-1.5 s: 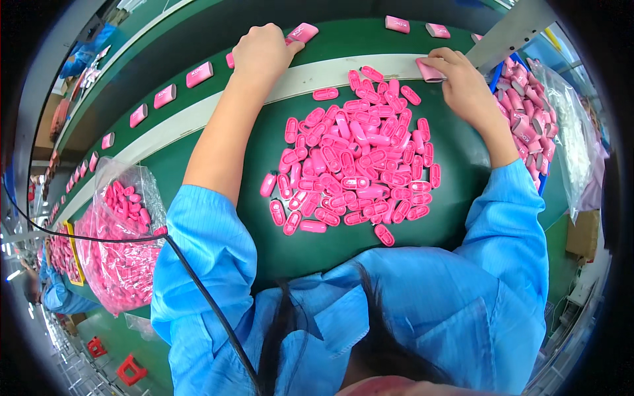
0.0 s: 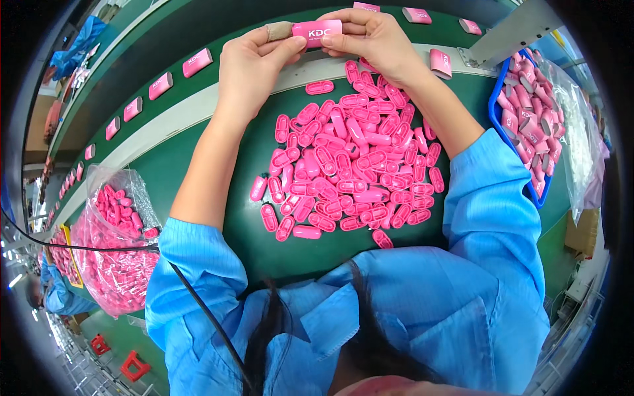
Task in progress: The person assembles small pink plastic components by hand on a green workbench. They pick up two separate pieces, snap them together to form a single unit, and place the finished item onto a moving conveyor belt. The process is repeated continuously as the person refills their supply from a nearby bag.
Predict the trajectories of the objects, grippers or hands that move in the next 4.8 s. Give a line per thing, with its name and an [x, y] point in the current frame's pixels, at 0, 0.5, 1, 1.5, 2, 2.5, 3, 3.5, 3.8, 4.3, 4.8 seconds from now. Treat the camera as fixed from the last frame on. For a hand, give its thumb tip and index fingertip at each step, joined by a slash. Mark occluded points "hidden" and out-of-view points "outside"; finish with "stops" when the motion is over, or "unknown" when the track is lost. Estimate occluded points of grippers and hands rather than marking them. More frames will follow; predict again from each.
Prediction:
pink KDC shell: [317, 33] [319, 34] [298, 26] stops
pink KDC shell: [367, 7] [357, 13] [346, 20] [333, 28] [331, 37] [325, 39] [305, 21] stops
pink KDC shell: [417, 15] [417, 15] [417, 15] hidden hidden hidden [348, 13] [339, 39] [325, 40] [334, 42] [330, 43]
pink oval plastic cap: [319, 87] [319, 87] [324, 87] [306, 43] [305, 31] [301, 37] hidden hidden hidden hidden hidden
pink oval plastic cap: [352, 71] [352, 71] [352, 71] [352, 71] [352, 71] [352, 71] [352, 72] [318, 47] [291, 38] [304, 38] [307, 43]
left hand: [301, 40]/[296, 28] [305, 51]/[297, 25] [320, 83]/[318, 66] [308, 45]/[308, 32] [311, 42]/[312, 32] [314, 49]/[304, 47] [342, 62]/[324, 54] [323, 50]/[326, 35] [290, 38]/[292, 22] [305, 41]/[306, 36] [319, 51]/[313, 32]
right hand: [326, 37]/[320, 23] [327, 42]/[321, 29] [321, 10]/outside [335, 34]/[332, 21] [336, 42]/[329, 27] [335, 44]/[327, 29] [346, 11]/outside [369, 25]/[362, 20] [326, 36]/[344, 29] [338, 47]/[333, 41] [340, 49]/[331, 33]

